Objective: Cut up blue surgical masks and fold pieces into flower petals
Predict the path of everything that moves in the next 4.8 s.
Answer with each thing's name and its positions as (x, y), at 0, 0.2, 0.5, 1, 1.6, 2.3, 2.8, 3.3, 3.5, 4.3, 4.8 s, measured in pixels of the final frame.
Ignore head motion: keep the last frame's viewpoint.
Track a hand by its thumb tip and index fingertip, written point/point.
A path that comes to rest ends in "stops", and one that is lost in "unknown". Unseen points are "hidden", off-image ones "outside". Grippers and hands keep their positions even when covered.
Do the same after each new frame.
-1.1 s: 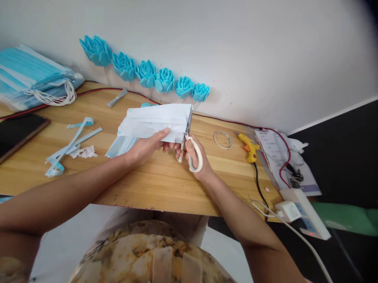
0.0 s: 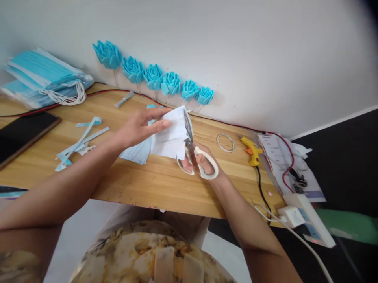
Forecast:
light blue pleated surgical mask: (169, 134) (165, 144) (156, 150) (154, 153) (156, 152) (155, 153) (154, 152) (154, 153) (154, 153) (154, 153) (173, 122)
white-handled scissors: (191, 149) (196, 147) (192, 148) (190, 150) (191, 149) (190, 148) (187, 150) (186, 149) (187, 149) (187, 148) (205, 135)
left hand: (173, 122)/(172, 119) (175, 129)/(170, 134) (173, 131)/(167, 138) (173, 136)/(162, 144) (174, 131)/(155, 143) (173, 132)/(153, 142) (175, 133)/(163, 142) (176, 136)/(166, 145) (175, 136)/(168, 145) (176, 136)/(168, 145) (166, 118)/(156, 116)
right hand: (197, 156)/(184, 157) (193, 154)/(185, 157) (193, 157)/(183, 157) (188, 161)/(185, 160) (189, 157)/(184, 157) (187, 156)/(184, 158) (185, 158)/(179, 158) (184, 157)/(179, 158) (183, 157)/(180, 159) (181, 156)/(182, 158) (198, 135)/(197, 142)

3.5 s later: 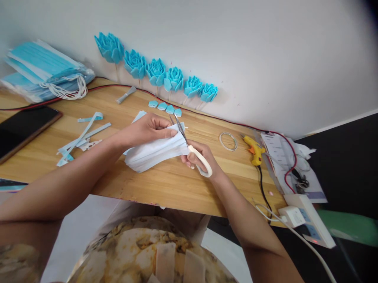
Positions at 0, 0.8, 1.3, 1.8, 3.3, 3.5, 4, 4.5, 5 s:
light blue pleated surgical mask: (157, 150) (156, 150) (176, 118) (169, 110) (142, 94) (145, 96) (142, 94) (126, 82) (144, 90)
white-handled scissors: (190, 147) (190, 146) (208, 133) (199, 134) (191, 140) (189, 140) (188, 141) (184, 149) (186, 143)
left hand: (179, 133)/(170, 142) (179, 133)/(171, 142) (169, 114)/(159, 112) (159, 96)/(175, 103) (170, 109)/(164, 113) (173, 113)/(168, 113) (171, 113)/(166, 108) (162, 105)/(155, 105) (175, 114)/(170, 118)
right hand: (186, 155)/(183, 157) (184, 154)/(184, 156) (201, 133)/(200, 139) (194, 134)/(187, 131) (190, 141)/(178, 135) (189, 143)/(176, 135) (188, 143)/(176, 136) (184, 152)/(169, 147) (187, 147)/(173, 142)

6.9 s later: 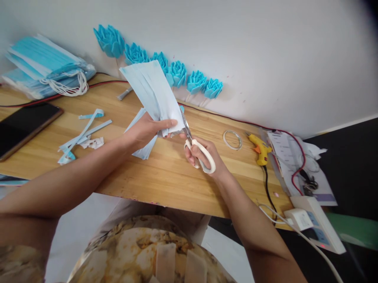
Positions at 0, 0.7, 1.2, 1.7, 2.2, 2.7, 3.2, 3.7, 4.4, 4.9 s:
light blue pleated surgical mask: (154, 94) (154, 95) (155, 93) (155, 94) (154, 96) (155, 97) (160, 100) stops
left hand: (183, 122)/(175, 124) (182, 120)/(175, 125) (178, 117)/(175, 111) (178, 118)/(175, 114) (180, 119)/(175, 116) (180, 123)/(177, 117) (182, 125)/(178, 118) (183, 127)/(179, 116) (184, 128)/(177, 120) (184, 127)/(178, 120)
right hand: (188, 146)/(177, 139) (186, 145)/(177, 139) (183, 146)/(176, 138) (188, 147)/(175, 137) (186, 146)/(176, 137) (186, 148)/(176, 138) (185, 149)/(185, 122) stops

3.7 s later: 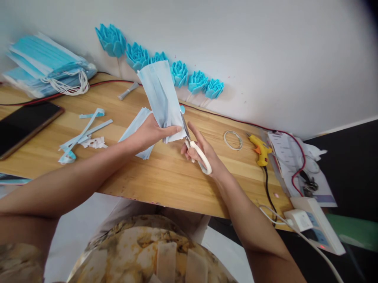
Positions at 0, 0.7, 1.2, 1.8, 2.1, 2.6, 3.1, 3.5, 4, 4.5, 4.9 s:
light blue pleated surgical mask: (162, 99) (164, 100) (163, 101) (163, 102) (164, 103) (162, 102) (168, 102) (167, 101) (169, 103) (173, 109) (174, 111)
left hand: (184, 127)/(180, 116) (185, 128)/(179, 120) (186, 127)/(179, 120) (184, 127)/(180, 122) (184, 128)/(179, 121) (183, 122)/(178, 119) (179, 120)/(177, 117) (177, 117)/(176, 118) (182, 120)/(178, 119) (183, 124)/(176, 126) (183, 126)/(178, 128)

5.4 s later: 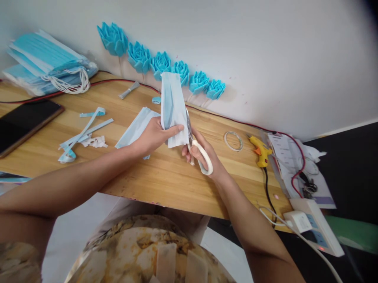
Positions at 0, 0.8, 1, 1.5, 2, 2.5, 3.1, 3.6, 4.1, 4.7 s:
light blue pleated surgical mask: (174, 110) (175, 112) (174, 111) (174, 113) (167, 112) (169, 114) (173, 119) (172, 119) (172, 121) (168, 118)
left hand: (185, 127)/(179, 127) (186, 127)/(180, 128) (186, 127)/(179, 129) (186, 128)/(180, 130) (180, 115)/(178, 117) (181, 121)/(177, 118) (184, 124)/(179, 123) (184, 124)/(179, 124) (183, 124)/(179, 125) (179, 117)/(176, 117)

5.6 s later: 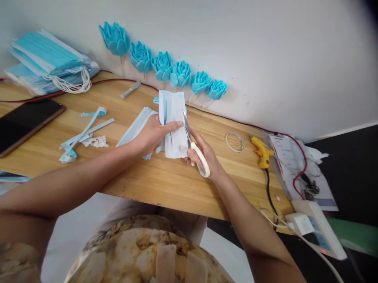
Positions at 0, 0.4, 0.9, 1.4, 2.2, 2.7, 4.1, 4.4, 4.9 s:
light blue pleated surgical mask: (174, 123) (175, 125) (175, 125) (175, 125) (173, 126) (176, 130) (176, 131) (173, 131) (176, 135)

